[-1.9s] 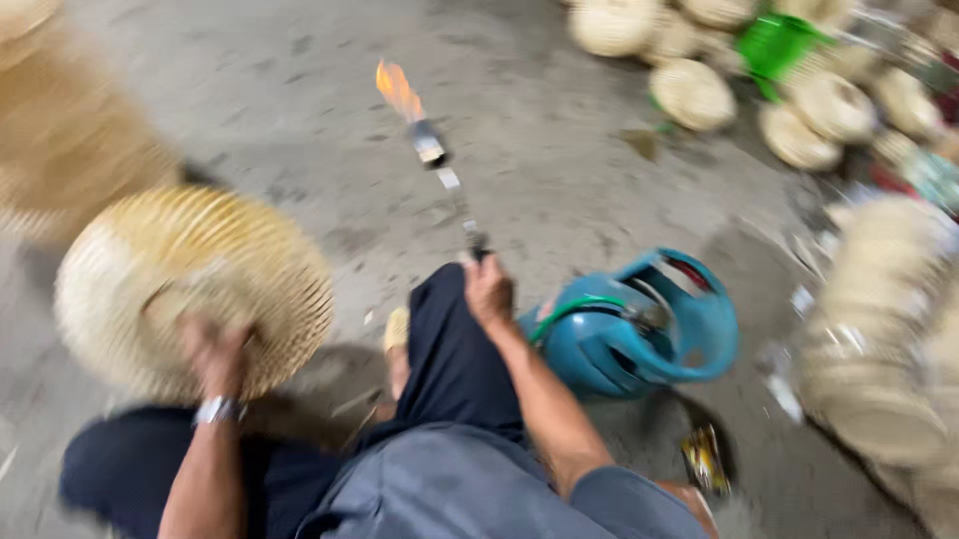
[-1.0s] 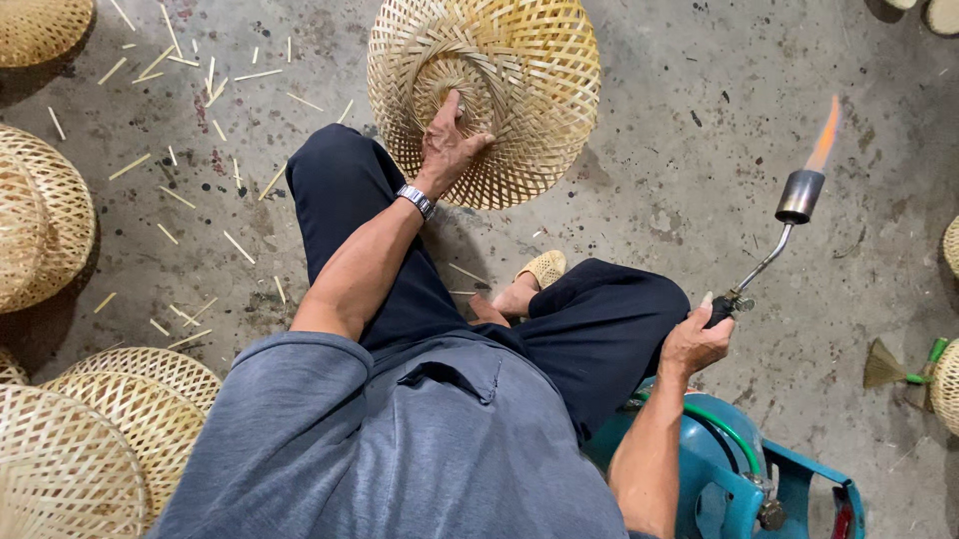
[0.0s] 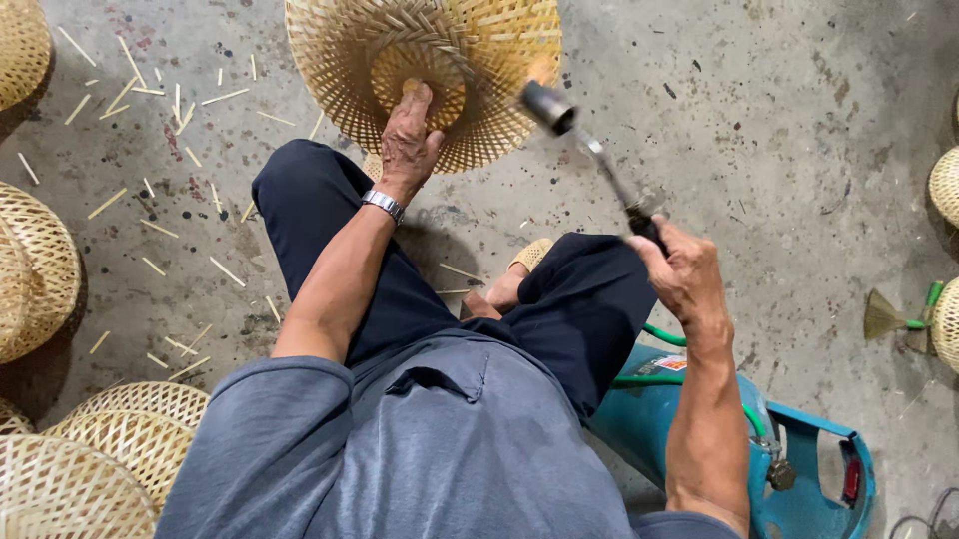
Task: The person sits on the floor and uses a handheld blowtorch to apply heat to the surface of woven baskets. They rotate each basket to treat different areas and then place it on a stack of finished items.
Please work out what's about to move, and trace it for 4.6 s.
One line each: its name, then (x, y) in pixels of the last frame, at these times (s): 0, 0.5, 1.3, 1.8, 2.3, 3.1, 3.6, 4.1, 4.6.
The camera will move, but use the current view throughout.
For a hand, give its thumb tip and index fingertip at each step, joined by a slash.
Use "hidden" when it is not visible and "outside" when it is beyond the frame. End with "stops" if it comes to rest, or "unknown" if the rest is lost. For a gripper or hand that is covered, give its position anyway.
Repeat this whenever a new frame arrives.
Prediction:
handheld gas blowtorch: (602, 165) (622, 152) (608, 138) (594, 118) (610, 166) (606, 159) (588, 171) (620, 152) (628, 133)
round woven bamboo basket: (424, 57) (429, 79) (416, 57) (421, 58) (434, 71) (422, 77) (416, 78) (425, 81) (446, 98)
left hand: (437, 133)/(425, 84) (450, 125)/(415, 78) (446, 138)/(435, 97) (437, 149)/(444, 120) (438, 158)/(441, 126) (445, 142)/(421, 107) (435, 125)/(398, 95) (388, 89)/(391, 101) (389, 90)/(393, 108)
right hand: (636, 233)/(649, 219) (640, 225)/(650, 213) (628, 214)/(640, 202) (616, 204)/(627, 195) (644, 234)/(650, 255) (629, 230)/(637, 221) (634, 243)/(640, 235) (645, 238)/(649, 244) (662, 220)/(667, 208)

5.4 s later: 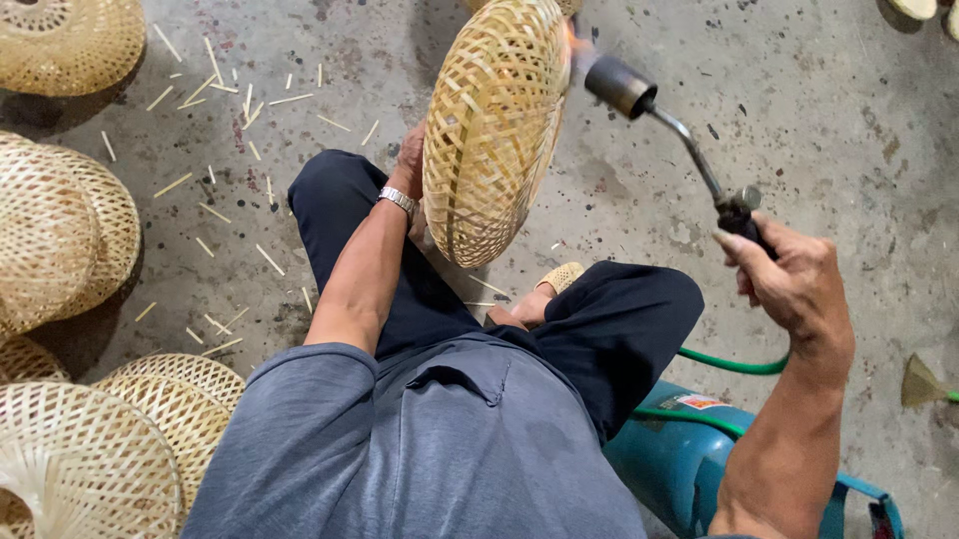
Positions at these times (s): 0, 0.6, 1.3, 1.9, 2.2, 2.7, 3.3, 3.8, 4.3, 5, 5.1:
handheld gas blowtorch: (689, 147) (642, 158) (676, 139) (689, 157) (672, 214) (623, 235) (620, 244) (659, 233) (653, 222) (694, 171) (704, 167)
round woven bamboo basket: (494, 127) (479, 132) (471, 136) (454, 124) (439, 105) (439, 91) (448, 71) (474, 33) (475, 30) (444, 63) (457, 73)
left hand: (442, 115)/(463, 112) (430, 113)/(462, 109) (419, 111)/(444, 113) (402, 112)/(424, 119) (397, 112)/(419, 122) (401, 114)/(421, 129) (385, 74)/(410, 99) (374, 34)/(404, 66) (377, 33)/(392, 23) (389, 60)/(424, 54) (397, 68)/(430, 63)
right hand: (726, 240)/(723, 240) (704, 240)/(701, 245) (721, 218)/(719, 232) (727, 236)/(722, 232) (708, 289)/(706, 303) (677, 302)/(674, 311) (666, 309)/(664, 328) (682, 306)/(671, 325) (684, 295)/(674, 312) (717, 244)/(706, 268) (722, 239)/(711, 264)

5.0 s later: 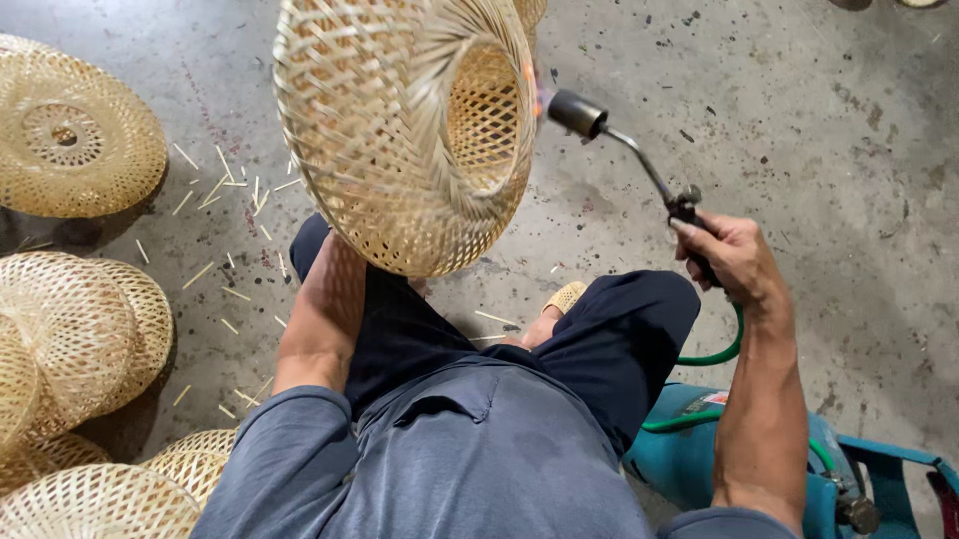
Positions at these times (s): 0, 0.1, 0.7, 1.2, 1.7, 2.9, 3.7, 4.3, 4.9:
handheld gas blowtorch: (643, 162) (650, 156) (630, 142) (644, 160) (680, 133) (615, 220) (624, 208) (631, 202) (633, 207)
round woven bamboo basket: (406, 120) (419, 126) (454, 144) (449, 141) (448, 158) (407, 128) (438, 132) (453, 128) (459, 135)
left hand: (357, 128)/(388, 117) (364, 134)/(394, 123) (383, 142)/(412, 133) (386, 158)/(411, 151) (384, 158)/(416, 153) (334, 152)/(365, 129) (339, 112)/(408, 113) (359, 119)/(411, 116) (372, 131)/(390, 123)
right hand: (683, 225)/(681, 250) (686, 219)/(683, 245) (689, 212)/(684, 224) (684, 221)/(686, 240) (731, 195)/(729, 216) (665, 287)/(664, 300) (671, 285)/(667, 300) (676, 276)/(669, 289) (680, 277)/(673, 289)

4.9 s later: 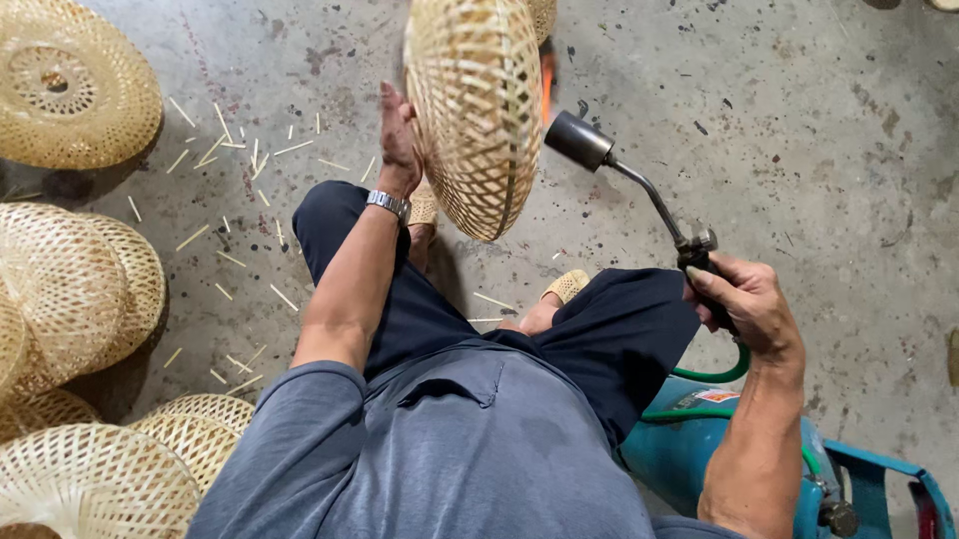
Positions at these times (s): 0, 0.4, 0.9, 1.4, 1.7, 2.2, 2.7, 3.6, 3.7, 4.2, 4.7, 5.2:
handheld gas blowtorch: (653, 193) (670, 167) (703, 141) (636, 223) (628, 211) (608, 196) (602, 154) (751, 190) (754, 188) (750, 182) (758, 192) (756, 177)
round woven bamboo basket: (474, 105) (482, 119) (446, 118) (411, 82) (425, 77) (444, 104) (477, 116) (520, 161) (518, 161) (483, 178) (440, 141) (365, 38)
left hand: (383, 92)/(402, 86) (419, 110)/(417, 94) (399, 126)/(433, 119) (357, 117)/(386, 97) (389, 119)/(366, 88) (445, 113)/(411, 105) (485, 161)/(483, 153) (493, 206)/(477, 190) (491, 205)/(476, 189) (476, 196)/(460, 200) (442, 123)/(422, 133) (451, 114)/(434, 82)
right hand: (696, 269)/(686, 280) (717, 248)/(705, 252) (738, 215)/(730, 236) (683, 294)/(679, 310) (671, 281)/(670, 295) (649, 266)/(653, 285) (630, 229)/(632, 228) (733, 264)/(726, 281) (733, 263)/(727, 280) (734, 262)/(726, 278) (743, 265)/(736, 276) (745, 247)/(740, 260)

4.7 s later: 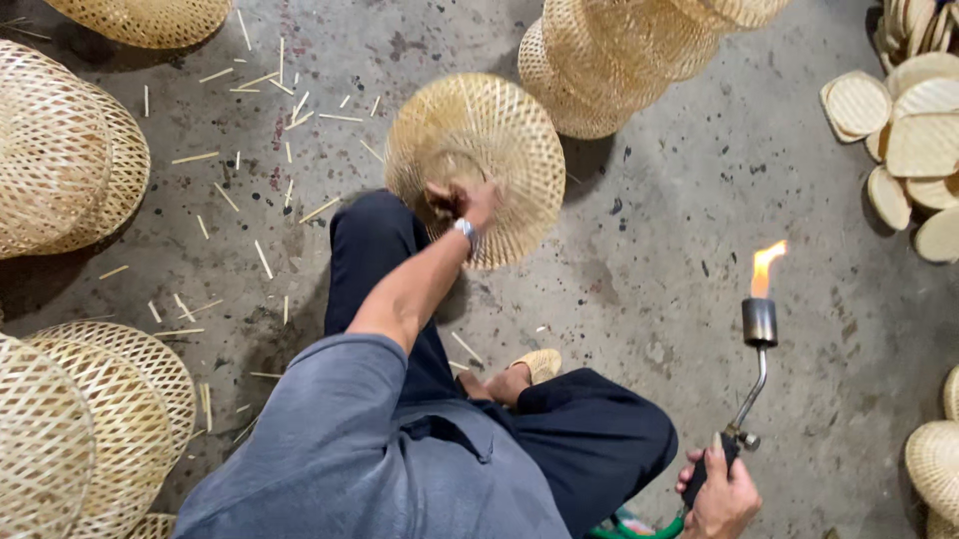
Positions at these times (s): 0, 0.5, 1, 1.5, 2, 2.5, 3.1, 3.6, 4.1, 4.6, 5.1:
handheld gas blowtorch: (757, 385) (755, 364) (791, 361) (824, 299) (799, 267) (773, 260) (770, 261) (812, 287) (670, 287) (742, 333) (677, 355)
round woven bamboo basket: (475, 171) (453, 38) (398, 21) stops
round woven bamboo basket: (730, 9) (730, 9) (730, 9) (730, 9) (730, 9) (730, 9) outside (695, 87) (656, 228) (601, 236) (566, 213)
left hand: (491, 162)/(465, 158) (505, 160)/(502, 120) (469, 216)/(461, 194) (457, 237)/(452, 211) (596, 46)/(553, 32) outside outside (510, 120)/(522, 113) (471, 180)/(463, 131) (471, 194)/(471, 139) (424, 156)/(423, 121)
right hand: (716, 446)/(704, 451) (720, 423)/(709, 432) (745, 416)/(733, 426) (766, 346)/(755, 361) (735, 306)/(721, 318) (721, 301)/(709, 310) (720, 302)/(706, 315) (759, 342)/(749, 353) (687, 388)/(700, 365) (730, 434)/(738, 419) (681, 451)/(671, 464)

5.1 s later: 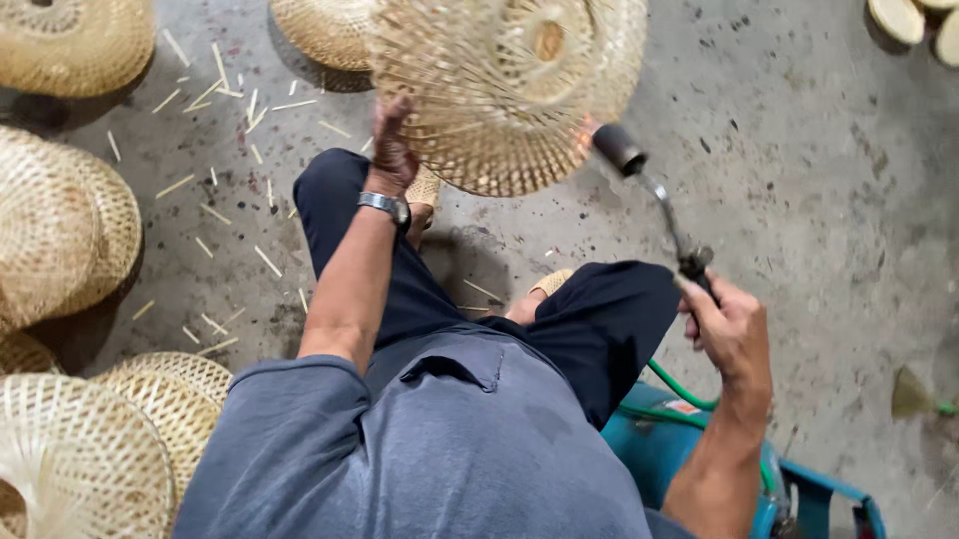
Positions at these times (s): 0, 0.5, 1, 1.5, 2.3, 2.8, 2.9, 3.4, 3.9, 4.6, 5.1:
handheld gas blowtorch: (664, 207) (687, 190) (735, 173) (730, 171) (738, 171) (717, 148) (734, 138) (683, 145) (720, 124) (652, 147) (671, 146)
round woven bamboo basket: (508, 72) (525, 70) (527, 82) (532, 86) (542, 106) (540, 125) (542, 134) (535, 135) (542, 126) (535, 123) (514, 105)
left hand: (404, 103)/(396, 76) (389, 86)/(401, 56) (377, 97)/(394, 60) (379, 99)/(400, 52) (425, 121)/(431, 64) (452, 141)/(448, 78) (456, 146)/(453, 85) (469, 141)/(461, 86) (453, 140)/(454, 94) (470, 138)/(456, 88) (431, 127)/(422, 99)
right hand: (685, 285)/(682, 301) (713, 270)/(701, 286) (747, 242)/(732, 260) (747, 246)/(731, 267) (750, 235)/(742, 252) (759, 225)/(752, 248) (766, 215)/(761, 238) (735, 215)/(733, 236) (746, 197)/(744, 216) (712, 202)/(705, 194) (696, 208)/(709, 234)

